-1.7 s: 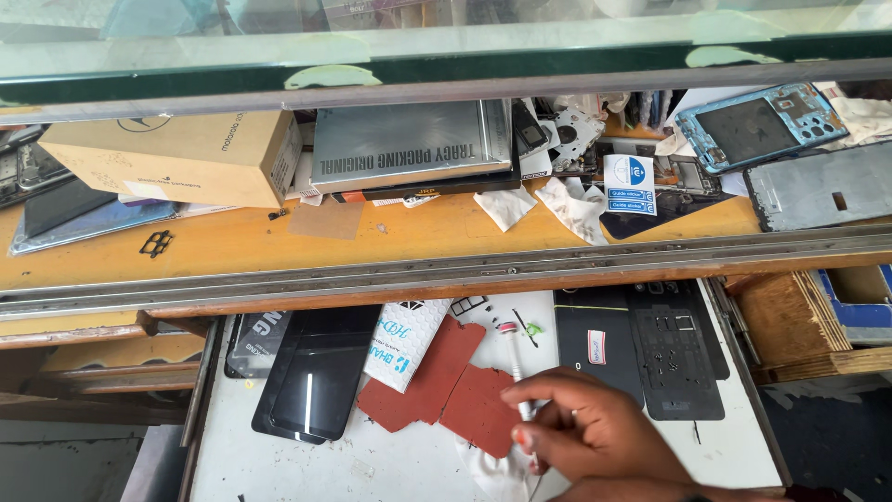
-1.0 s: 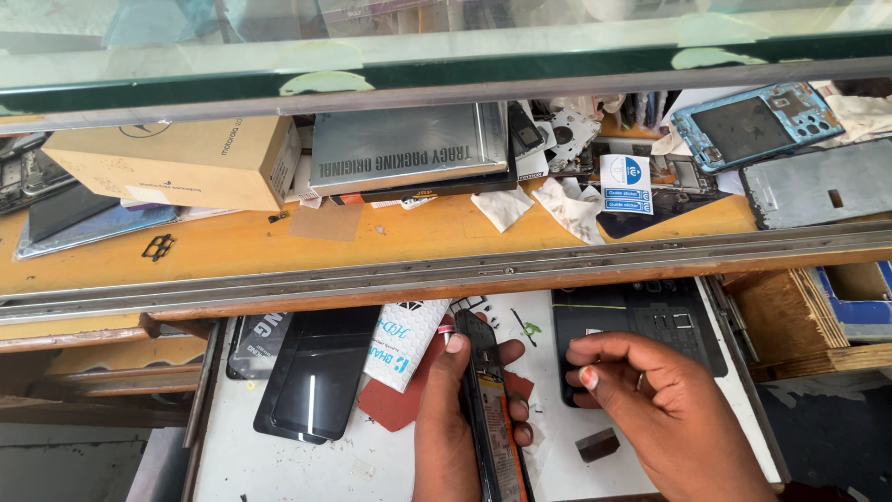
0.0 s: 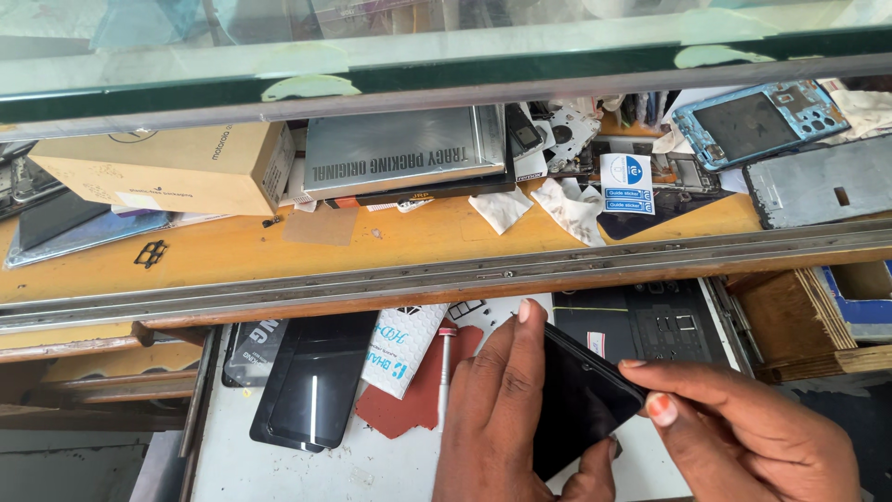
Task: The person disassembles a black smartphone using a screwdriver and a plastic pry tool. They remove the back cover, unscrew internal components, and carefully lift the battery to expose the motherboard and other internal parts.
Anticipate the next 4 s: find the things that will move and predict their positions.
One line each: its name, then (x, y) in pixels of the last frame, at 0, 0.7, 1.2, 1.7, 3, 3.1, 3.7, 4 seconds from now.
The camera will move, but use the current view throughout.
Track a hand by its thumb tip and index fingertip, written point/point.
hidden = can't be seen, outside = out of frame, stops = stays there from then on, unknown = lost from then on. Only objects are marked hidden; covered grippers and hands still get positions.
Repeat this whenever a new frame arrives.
black smartphone body: (571, 397) (602, 433) (589, 414) (623, 446) (492, 406) (493, 406) (506, 401) (496, 395)
left hand: (591, 453)/(524, 306) (594, 475)/(579, 351) (586, 470)/(567, 335) (631, 486)/(616, 367) (632, 472)/(682, 429) (637, 473)/(699, 436) (447, 384)/(506, 308) (395, 361)/(488, 299)
right hand: (659, 411)/(647, 374) (675, 413)/(667, 357) (669, 417)/(662, 363) (684, 408)/(663, 379) (677, 471)/(636, 389) (662, 468)/(630, 383) (719, 397)/(700, 356) (565, 451)/(548, 401)

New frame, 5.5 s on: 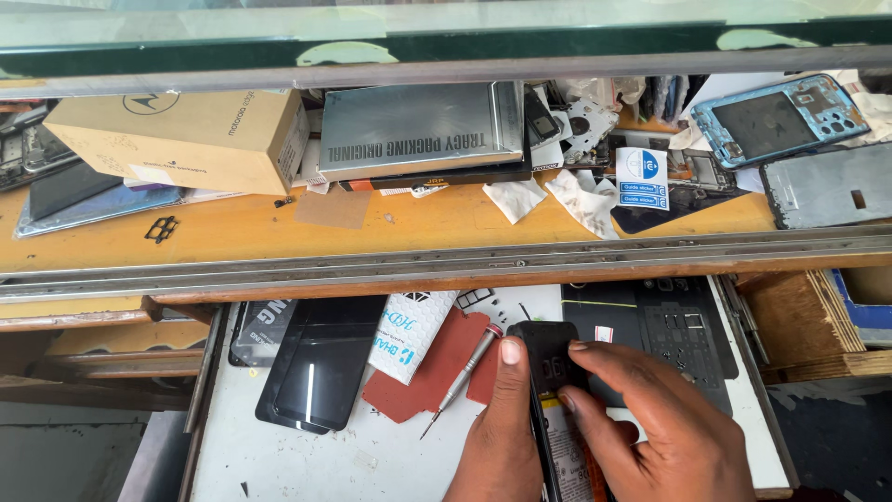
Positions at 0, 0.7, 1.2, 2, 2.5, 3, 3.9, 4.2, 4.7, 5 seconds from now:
white precision screwdriver with red cap: (463, 378) (463, 378) (463, 378) (463, 378) (576, 345) (558, 372) stops
black smartphone body: (557, 418) (549, 420) (528, 410) (240, 380) (463, 402) (510, 408) (518, 411) stops
black plastic phone back frame: (548, 357) (546, 355) (521, 347) (164, 310) (415, 307) (492, 331) (501, 333) stops
white and orange phone battery: (567, 453) (566, 452) (543, 443) (258, 389) (481, 429) (522, 440) (526, 443) stops
left hand: (502, 340)/(562, 355) (506, 337)/(564, 359) (478, 330)/(545, 361) (62, 359)/(240, 265) (322, 329)/(476, 300) (425, 319)/(536, 347) (436, 321)/(544, 348) (432, 318)/(546, 345) (435, 322)/(544, 349) (438, 325)/(543, 350)
right hand: (577, 400)/(581, 351) (573, 405)/(580, 370) (572, 420)/(548, 390) (521, 418)/(490, 391) (601, 353)/(580, 329) (585, 393)/(568, 365) (576, 392)/(557, 364) (578, 391)/(559, 363) (577, 395)/(561, 370) (577, 395)/(559, 371)

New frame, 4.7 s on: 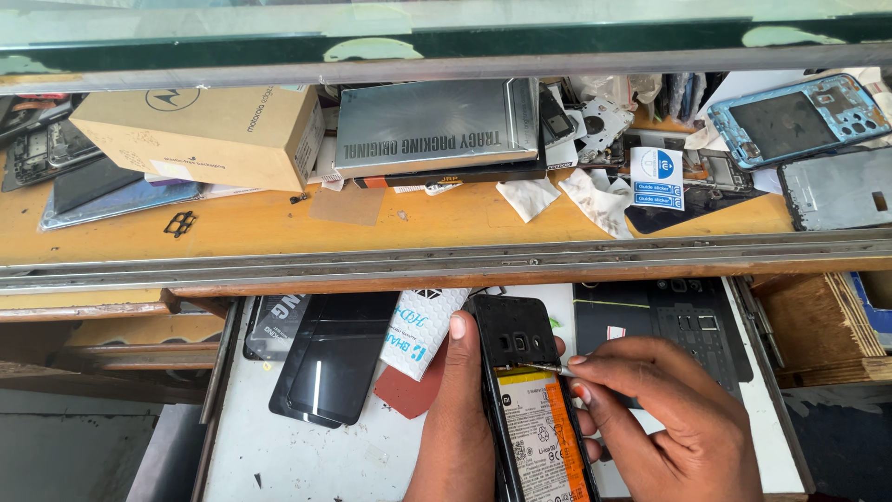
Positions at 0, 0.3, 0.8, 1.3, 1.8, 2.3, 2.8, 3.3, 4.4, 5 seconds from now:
white precision screwdriver with red cap: (571, 371) (568, 372) (567, 373) (576, 367) (442, 449) stops
black smartphone body: (532, 409) (534, 409) (531, 410) (469, 391) (518, 412) (580, 396) (583, 394) (576, 413) (554, 416) (527, 394)
black plastic phone back frame: (514, 330) (517, 331) (513, 331) (430, 310) hidden hidden hidden (594, 363) (554, 354) (510, 321)
white and orange phone battery: (542, 441) (544, 441) (539, 442) (481, 407) hidden hidden hidden hidden (552, 444) (537, 425)
left hand: (449, 320)/(557, 348) (451, 322)/(555, 349) (448, 317)/(554, 347) (366, 298)/(466, 317) (492, 312)/(508, 329) (645, 419)/(583, 360) (611, 381)/(588, 381) (572, 348)/(597, 373) (476, 318)/(594, 327) (436, 312)/(522, 299)
right hand: (590, 395)/(573, 369) (590, 395)/(571, 370) (585, 391)/(569, 366) (580, 394)/(565, 363) (594, 406)/(581, 357) (644, 362)/(601, 339) (645, 350)/(601, 344) (634, 354)/(595, 334) (636, 401)/(618, 326) (579, 424)/(580, 385)

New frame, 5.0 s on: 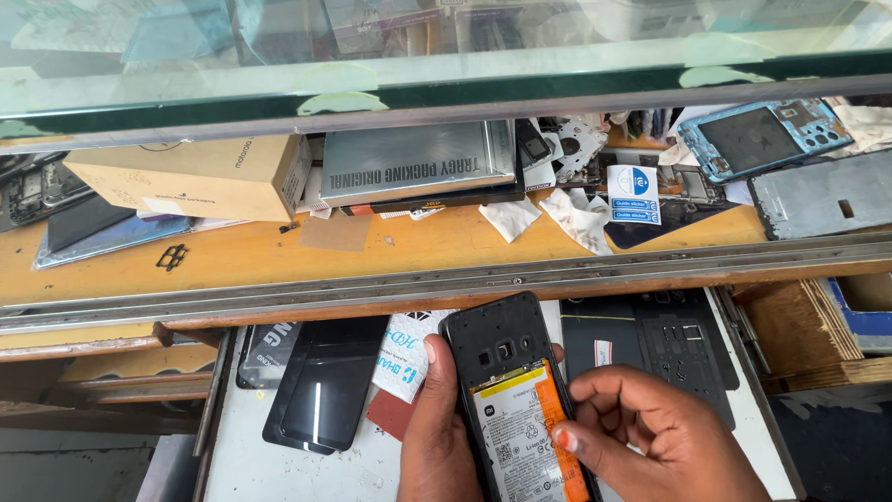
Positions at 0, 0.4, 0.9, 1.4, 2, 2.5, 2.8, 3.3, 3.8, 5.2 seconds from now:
black smartphone body: (519, 411) (532, 412) (527, 414) (509, 420) (498, 439) (541, 422) (556, 433) (541, 434) (549, 442) (532, 415)
black plastic phone back frame: (499, 339) (517, 342) (512, 347) (490, 354) (475, 387) (536, 376) (564, 401) (541, 401) (560, 432) (690, 364)
white and orange phone battery: (530, 442) (543, 442) (540, 442) (523, 446) (511, 466) (563, 452) (583, 461) (561, 462) (590, 462) (546, 445)
left hand: (424, 334)/(509, 318) (444, 330)/(527, 318) (435, 341)/(498, 345) (426, 359)/(459, 336) (411, 384)/(449, 351) (447, 379)/(532, 342) (491, 402)/(568, 359) (447, 391)/(540, 362) (474, 420)/(593, 393) (422, 366)/(495, 311)
right hand: (573, 439)/(572, 400) (590, 425)/(581, 394) (589, 424)/(573, 394) (582, 468)/(597, 409) outside/(569, 468) (609, 434)/(616, 401) (600, 443)/(611, 416) (589, 458)/(612, 422) (591, 468)/(618, 452) (732, 402)/(734, 400)

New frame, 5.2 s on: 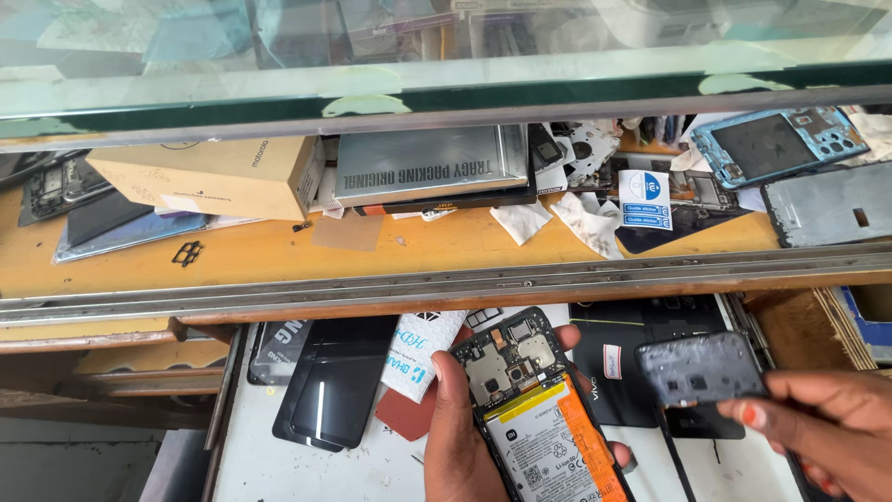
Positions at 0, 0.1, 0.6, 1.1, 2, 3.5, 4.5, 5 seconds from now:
white precision screwdriver with red cap: (420, 459) (420, 459) (420, 459) (420, 459) (420, 459) (612, 451) (587, 486) (728, 475)
black smartphone body: (541, 418) (540, 419) (553, 417) (567, 433) (423, 385) (448, 386) (465, 400) (454, 400)
black plastic phone back frame: (700, 371) (692, 350) (659, 326) stops
white and orange phone battery: (555, 449) (555, 450) (563, 446) (571, 458) (441, 393) (467, 403) (470, 402) (471, 414)
left hand: (432, 366)/(505, 313) (426, 358)/(502, 303) (453, 361)/(536, 321) (493, 362)/(539, 350) (317, 347)/(404, 289) (357, 340)/(440, 282) (348, 342)/(436, 292) (390, 326)/(436, 286)
right hand: (741, 410)/(743, 408) (729, 378)/(727, 387) (711, 354)/(734, 341) (592, 435)/(595, 404) (563, 471)/(568, 463) (667, 457)/(663, 421) (686, 467)/(641, 464) (687, 431)/(660, 409)

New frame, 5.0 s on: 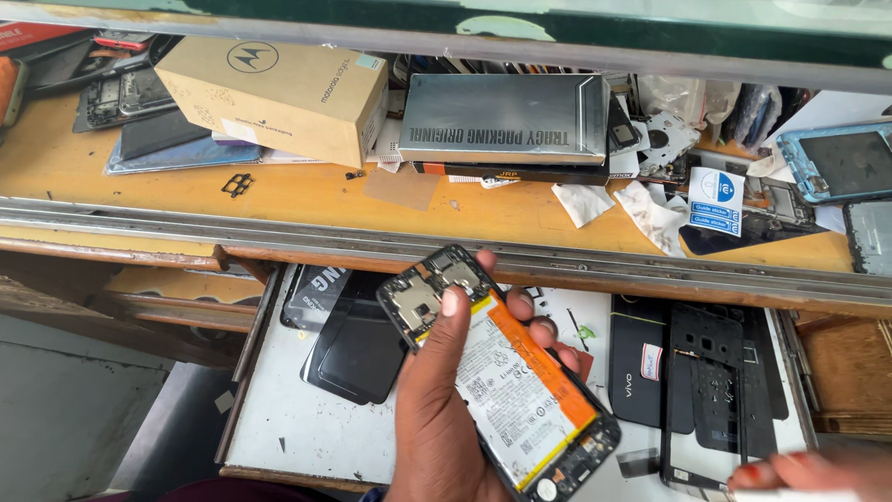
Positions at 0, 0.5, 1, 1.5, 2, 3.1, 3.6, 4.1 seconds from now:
white precision screwdriver with red cap: (774, 495) (617, 417) (486, 352) stops
black smartphone body: (499, 374) (525, 380) (538, 379) (550, 384) (580, 379) (537, 402) (542, 368) (542, 368)
white and orange phone battery: (516, 390) (549, 409) (561, 409) (573, 424) hidden (694, 409) (669, 437) outside
left hand: (446, 288)/(492, 256) (499, 309)/(532, 278) (571, 356)/(554, 311) (585, 374)/(569, 319) (633, 416)/(571, 303) (515, 328)/(514, 328) (594, 386)/(565, 327) (660, 458)/(694, 448)
right hand: (711, 446)/(684, 420) (622, 398)/(610, 378) (592, 415)/(597, 397) (595, 411)/(599, 405) (579, 424)/(582, 375) (715, 424)/(720, 359) (665, 446)/(684, 387) (725, 443)/(699, 450)

